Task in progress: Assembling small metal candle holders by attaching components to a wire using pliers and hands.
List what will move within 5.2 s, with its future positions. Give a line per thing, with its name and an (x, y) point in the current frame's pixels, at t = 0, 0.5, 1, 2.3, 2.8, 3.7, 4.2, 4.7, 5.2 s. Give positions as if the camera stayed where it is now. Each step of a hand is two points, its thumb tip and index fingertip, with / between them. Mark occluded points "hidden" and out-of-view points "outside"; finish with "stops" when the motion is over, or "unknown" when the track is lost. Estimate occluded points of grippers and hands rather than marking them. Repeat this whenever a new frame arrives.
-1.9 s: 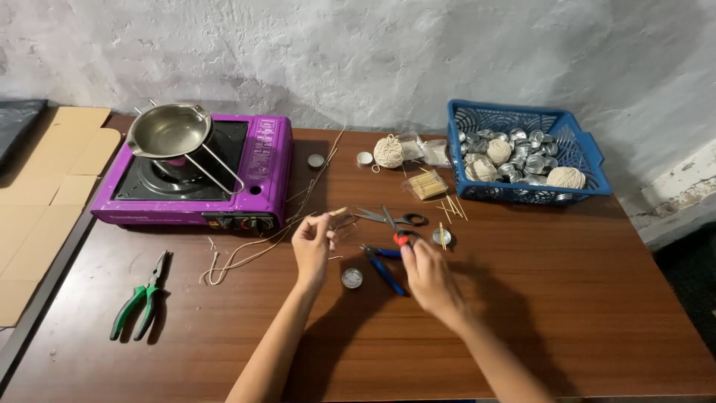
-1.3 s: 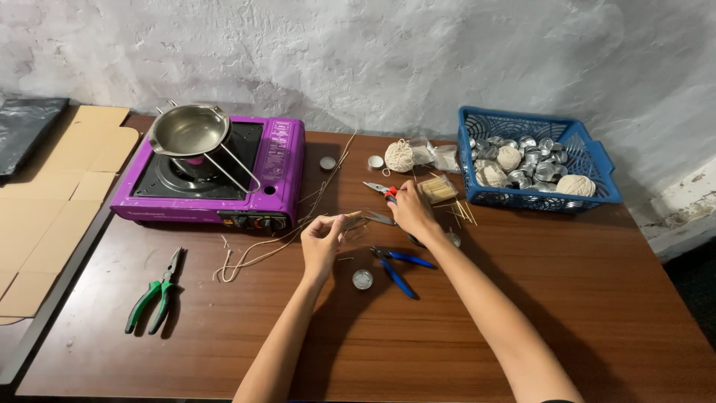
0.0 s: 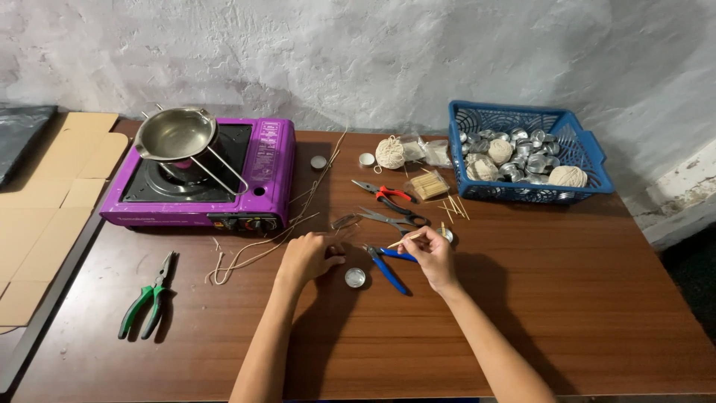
wooden stick wick holder: (404, 241) (405, 243) (403, 245) (391, 247) (391, 242) (388, 247) (385, 251) stops
short candle wick: hidden (373, 246) (386, 248) (390, 252) (393, 248) (390, 245) (385, 252) (384, 253) hidden
left hand: (340, 261)/(334, 253) (368, 248)/(369, 245) (389, 254)/(384, 245) (389, 250)/(374, 236) (388, 249)/(381, 231) (396, 255)/(388, 240) (385, 251)/(381, 245) stops
right hand: (400, 240)/(403, 239) (399, 246)/(405, 240) (399, 245)/(407, 244) (394, 249)/(391, 251) (398, 246)/(395, 244) (391, 252)/(392, 248) (385, 254)/(385, 249) (386, 255)/(385, 249) (386, 258)/(384, 256)

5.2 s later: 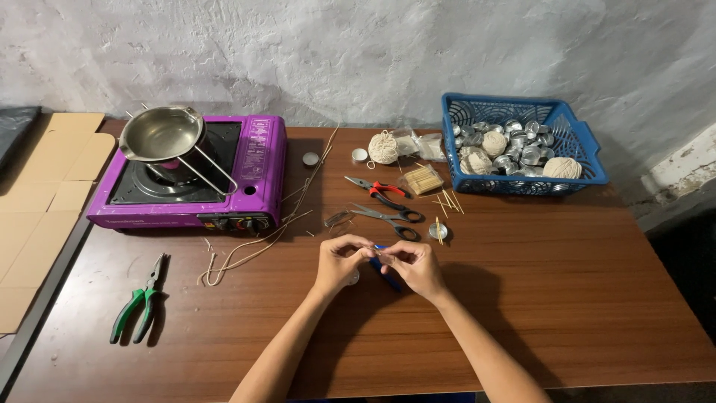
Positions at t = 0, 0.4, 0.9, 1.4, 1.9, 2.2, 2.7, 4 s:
red and black long-nose pliers: (375, 187) (375, 187) (375, 187) (375, 187) (375, 189) (379, 183) (380, 251) (375, 250)
wooden stick wick holder: (377, 251) (376, 251) (376, 251) (369, 245) (350, 233) (348, 230) (341, 222) (353, 223)
left hand: (378, 251)/(372, 242) (378, 251)/(374, 244) (376, 247)/(372, 244) (368, 240)/(363, 236) (345, 228)/(343, 225) (338, 226)/(337, 225) (324, 224)/(327, 225) (344, 227)/(343, 226)
right hand: (379, 255)/(378, 253) (377, 257)/(375, 256) (378, 256)/(377, 257) (373, 250)/(373, 238) (374, 208)/(386, 194) (379, 194)/(389, 191) (393, 258)/(393, 274) (381, 263)/(378, 269)

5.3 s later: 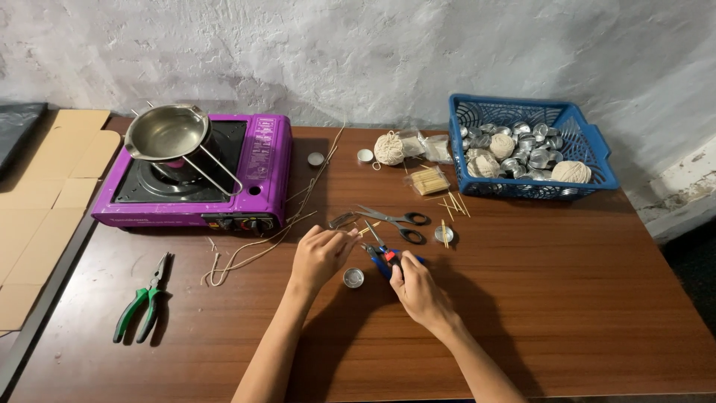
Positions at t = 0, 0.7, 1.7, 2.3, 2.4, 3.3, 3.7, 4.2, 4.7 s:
left hand: (355, 234)/(351, 243) (359, 235)/(354, 243) (360, 236)/(361, 234) (363, 238)/(365, 232) stops

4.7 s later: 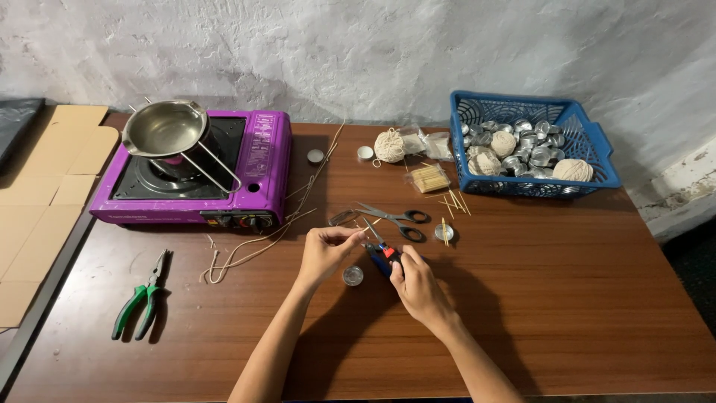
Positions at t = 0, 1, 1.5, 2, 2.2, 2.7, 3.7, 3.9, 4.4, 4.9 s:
red and black long-nose pliers: (387, 251) (389, 250) (390, 251) (389, 250) (389, 249) (390, 251) (392, 252) (392, 251) (405, 246) (389, 187)
wooden stick wick holder: (367, 227) (368, 227) (371, 227) (369, 226) (369, 226) (368, 227) (372, 226) (373, 225) (366, 219) (357, 216)
left hand: (364, 236)/(365, 229) (365, 235)/(364, 228) (366, 236)/(367, 229) (365, 233)/(367, 235) (363, 234)/(365, 237) (364, 233)/(365, 237) (362, 236)/(366, 229) (360, 235)/(365, 229) (353, 227)/(356, 221) (345, 225)/(346, 220)
right hand: (396, 264)/(399, 271) (396, 262)/(396, 269) (397, 263)/(402, 271) (399, 262)/(401, 272) (397, 261)/(401, 272) (397, 264)/(401, 272) (399, 264)/(400, 274) (398, 264)/(401, 276) (418, 256)/(418, 275) (386, 201)/(399, 199)

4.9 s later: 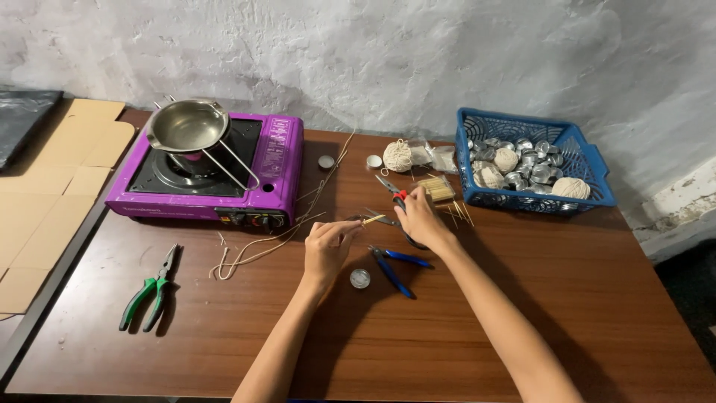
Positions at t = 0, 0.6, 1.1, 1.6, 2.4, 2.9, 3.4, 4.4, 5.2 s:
wooden stick wick holder: (370, 221) (377, 224) (393, 242) (394, 246) (387, 248) (376, 258) (366, 276) stops
short candle wick: hidden hidden (389, 242) (392, 243) (386, 246) (374, 255) (365, 275) stops
left hand: (358, 229)/(360, 223) (364, 231)/(367, 227) (380, 249)/(385, 244) (382, 251)/(387, 245) (372, 249)/(381, 248) (368, 254)/(369, 251) (363, 269)/(365, 265) stops
right hand: (395, 209)/(407, 208) (396, 212)/(389, 197) (400, 243)/(399, 240) (403, 245)/(402, 246) (398, 247)/(397, 247) (388, 265)/(386, 265) (367, 290)/(367, 292) (364, 297)/(363, 296) (366, 296)/(364, 294)

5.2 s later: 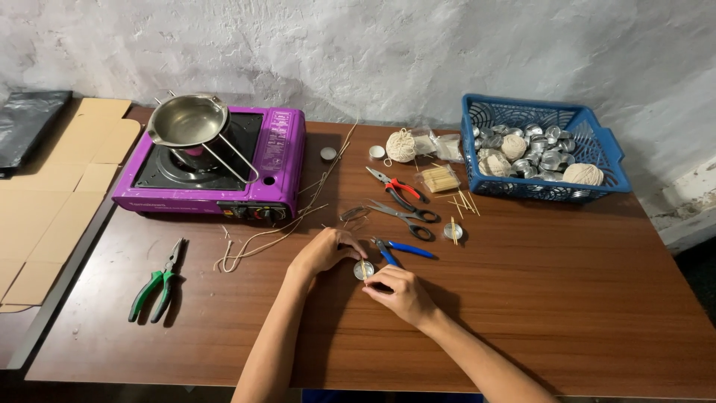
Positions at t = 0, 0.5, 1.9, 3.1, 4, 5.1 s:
wooden stick wick holder: (364, 271) (364, 271) (431, 272) (459, 265) stops
short candle wick: (364, 270) (364, 269) (431, 271) (459, 265) stops
small metal tealight cup: (364, 270) (364, 270) (431, 272) (459, 265) stops
left hand: (364, 260)/(367, 256) (351, 264)/(352, 248) (380, 277)/(374, 259) (386, 274)/(386, 258) (389, 269)/(389, 254) (391, 266)/(388, 251)
right hand: (365, 287)/(363, 286) (378, 283)/(377, 264) (434, 285)/(436, 266) (462, 281)/(463, 261) (521, 210)/(516, 202) (498, 151)/(495, 134)

